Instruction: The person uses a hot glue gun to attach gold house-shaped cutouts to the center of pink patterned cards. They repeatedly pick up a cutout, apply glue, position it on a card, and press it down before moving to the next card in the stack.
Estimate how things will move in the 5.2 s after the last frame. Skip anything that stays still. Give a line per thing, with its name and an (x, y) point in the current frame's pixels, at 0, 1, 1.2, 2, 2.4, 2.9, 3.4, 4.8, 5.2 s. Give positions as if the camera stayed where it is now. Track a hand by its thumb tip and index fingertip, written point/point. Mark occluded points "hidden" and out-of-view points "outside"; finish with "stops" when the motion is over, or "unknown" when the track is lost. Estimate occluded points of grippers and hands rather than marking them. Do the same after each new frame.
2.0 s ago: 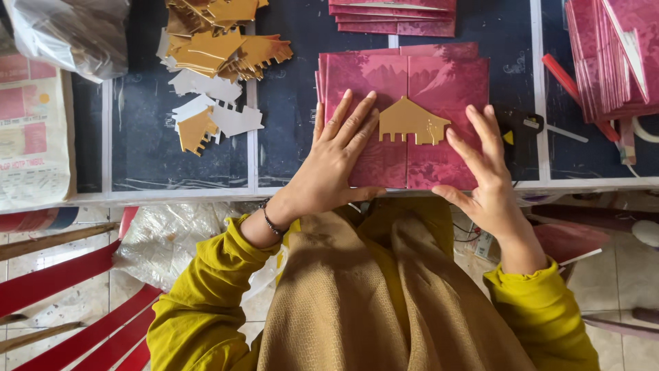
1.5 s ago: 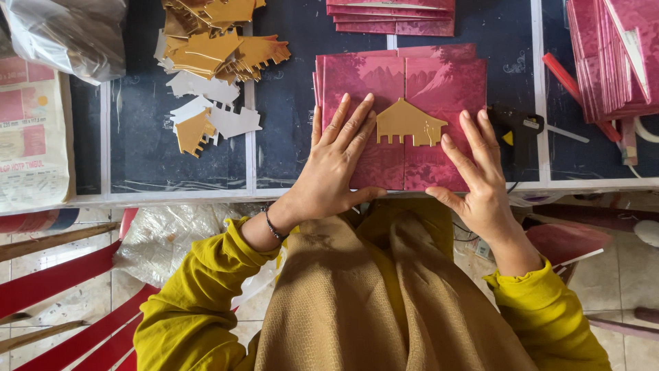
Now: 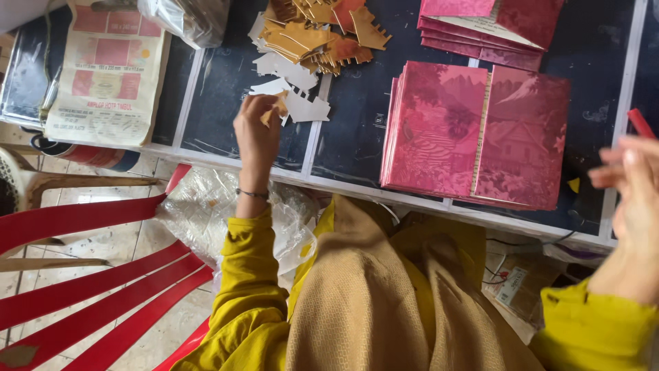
black hot glue gun: hidden (582, 174) (618, 181) (615, 193) (580, 227) (540, 200) (547, 194) (594, 173) (616, 177)
gold house cutout with white back: (307, 107) (303, 110) (352, 113) (507, 202) (495, 164) (489, 164) (479, 162) (434, 120) (506, 151)
left hand: (271, 108)/(276, 100) (306, 116)/(293, 103) (356, 122)/(345, 84) (501, 216)/(503, 169) (473, 169)/(476, 157) (472, 170)/(475, 158) (463, 167)/(467, 156) (431, 140)/(409, 144) (495, 172)/(470, 177)
right hand: (632, 151)/(622, 138) (573, 195)/(589, 197) (582, 204)/(596, 199) (537, 197)/(562, 183) (548, 230)/(549, 222) (519, 206)/(517, 207) (528, 200)/(532, 191) (602, 182)/(587, 197) (494, 202)/(525, 187)

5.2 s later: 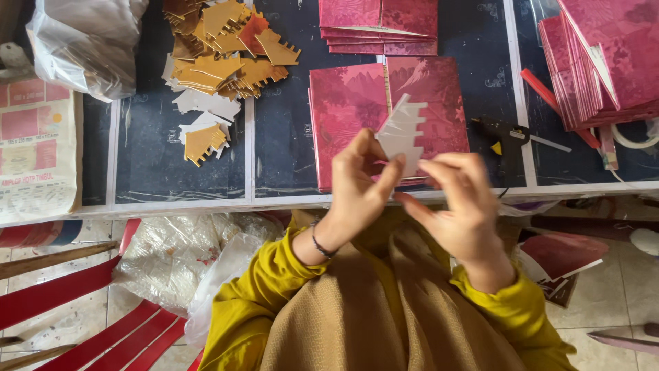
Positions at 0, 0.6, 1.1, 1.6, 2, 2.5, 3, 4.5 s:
gold house cutout with white back: (403, 134) (448, 75) (425, 79) (406, 99) (394, 114) (393, 117) stops
left hand: (398, 154)/(378, 165) (389, 192)/(407, 177) (381, 178)/(406, 170) (361, 144)/(370, 137) (378, 138)/(363, 103) (369, 139)/(365, 112) (369, 139)/(364, 115) (370, 138)/(364, 117)
right hand: (409, 181)/(429, 162) (463, 97)/(477, 90) (441, 96)/(449, 92) (426, 105)/(432, 94) (412, 117)/(415, 103) (411, 122)/(410, 107) (410, 124)/(406, 107) (408, 124)/(402, 116)

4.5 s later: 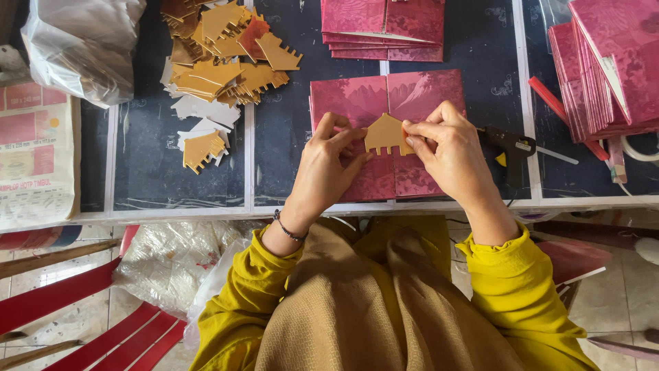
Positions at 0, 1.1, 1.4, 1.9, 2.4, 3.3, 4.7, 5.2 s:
black hot glue gun: (512, 147) (512, 147) (512, 147) (512, 147) (512, 147) (568, 158) (435, 174) (448, 177)
pink patterned card: (390, 135) (390, 135) (391, 136) (437, 44) (372, 14) stops
gold house cutout with white back: (391, 135) (397, 136) (389, 139) (438, 19) hidden hidden hidden hidden
gold house cutout with white back: (203, 148) (203, 148) (203, 148) (203, 148) (204, 152) (310, 141) (360, 166) (363, 161)
left hand: (371, 155)/(365, 133) (390, 197)/(386, 135) (360, 177)/(359, 135) (226, 150)/(197, 135) (223, 158)/(213, 145) (288, 151)/(285, 131) (352, 171)/(348, 158) (344, 169)/(340, 156)
right hand: (409, 139)/(403, 131) (433, 162)/(436, 137) (473, 158)/(477, 155) (544, 69)/(536, 47) (520, 138)/(516, 127) (527, 173)/(529, 181) (424, 181)/(428, 194) (437, 186)/(440, 194)

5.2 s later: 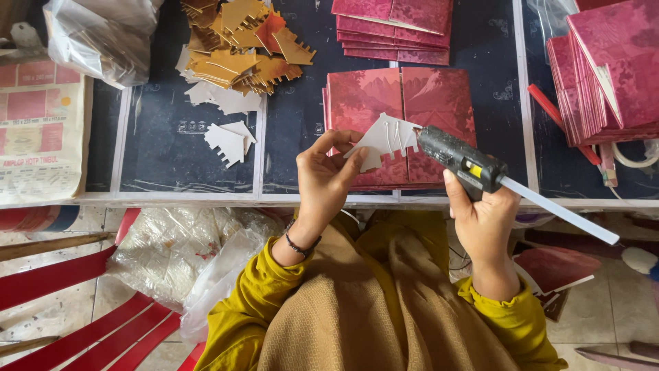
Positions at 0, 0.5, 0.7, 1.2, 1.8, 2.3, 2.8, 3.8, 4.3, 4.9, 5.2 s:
black hot glue gun: (463, 160) (509, 174) (542, 139) (511, 139) stops
gold house cutout with white back: (385, 139) (375, 132) (356, 135) (359, 159) (459, 110) (414, 112) (420, 110) (412, 110) stops
left hand: (363, 150)/(360, 138) (353, 145)/(349, 138) (335, 147)/(327, 144) (358, 173)/(341, 175) (414, 198)/(415, 183) (401, 194)/(415, 179) (390, 140)/(380, 115) (388, 141)/(380, 120) (387, 141)/(380, 119) (417, 194)/(405, 116) (418, 196)/(407, 116)
right hand: (450, 170)/(453, 178) (488, 184)/(492, 192) (542, 147)/(526, 159) (529, 156)/(532, 151) (482, 128)/(491, 118) (431, 119)/(432, 109) (430, 121)/(428, 112) (416, 130)/(416, 115) (418, 132)/(415, 117) (420, 138)/(415, 121) (417, 149)/(412, 119)

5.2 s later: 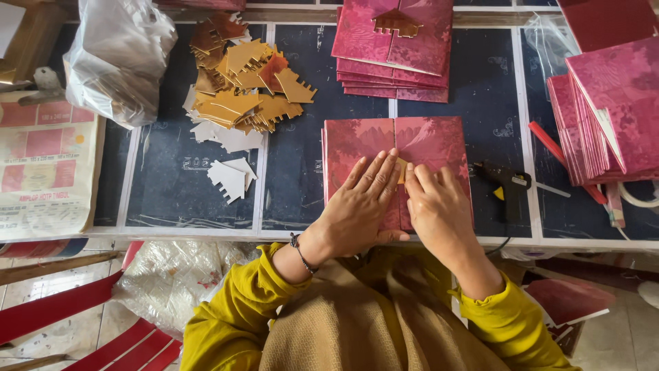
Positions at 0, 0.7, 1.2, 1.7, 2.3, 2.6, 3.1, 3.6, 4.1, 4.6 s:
black hot glue gun: (509, 182) (509, 182) (509, 182) (509, 182) (560, 207) (508, 247) (442, 218) (449, 219) (454, 223) (515, 223)
pink patterned card: (396, 173) (397, 177) (491, 66) (399, 83) stops
gold house cutout with white back: (227, 179) (227, 179) (227, 179) (222, 200) (309, 161) (382, 186) (386, 197) (382, 193) (382, 188) (367, 183)
left hand: (410, 247)/(400, 166) (337, 189)/(346, 180) (243, 196)/(224, 168) (232, 199)/(211, 185) (297, 180)/(289, 177) (372, 204)/(366, 200) (387, 211)/(379, 205) (377, 206)/(370, 202) (376, 205)/(369, 201) (359, 200)/(351, 197)
right hand: (412, 196)/(405, 167) (468, 207)/(465, 213) (518, 42)/(515, 45) (511, 225)/(535, 222) (518, 220)/(524, 216) (478, 259)/(488, 244) (427, 224)/(429, 229) (434, 222)/(439, 231) (438, 226)/(441, 230) (504, 229)/(493, 228)

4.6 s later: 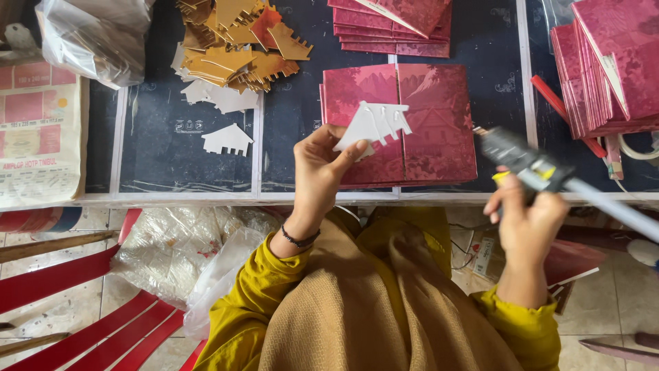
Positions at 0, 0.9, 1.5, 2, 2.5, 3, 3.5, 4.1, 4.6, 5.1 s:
black hot glue gun: (523, 165) (521, 142) stops
gold house cutout with white back: (373, 125) (417, 125) (408, 104) (401, 120) (400, 120) (398, 122) (403, 121) stops
left hand: (364, 143)/(357, 142) (412, 157)/(411, 152) (403, 195)/(407, 189) (390, 173)/(393, 164) (380, 139)/(371, 120) (379, 139)/(372, 118) (410, 196)/(398, 117) (406, 176)/(398, 119) (358, 68)/(358, 64) (373, 59)/(356, 63)
right hand: (511, 174)/(499, 175) (416, 158)/(419, 165) (431, 109)/(437, 101) (423, 123)/(425, 113) (418, 126)/(420, 108) (416, 124)/(416, 113) (413, 132)/(408, 121) (425, 139)/(407, 122) (455, 127)/(454, 113) (411, 62)/(414, 61)

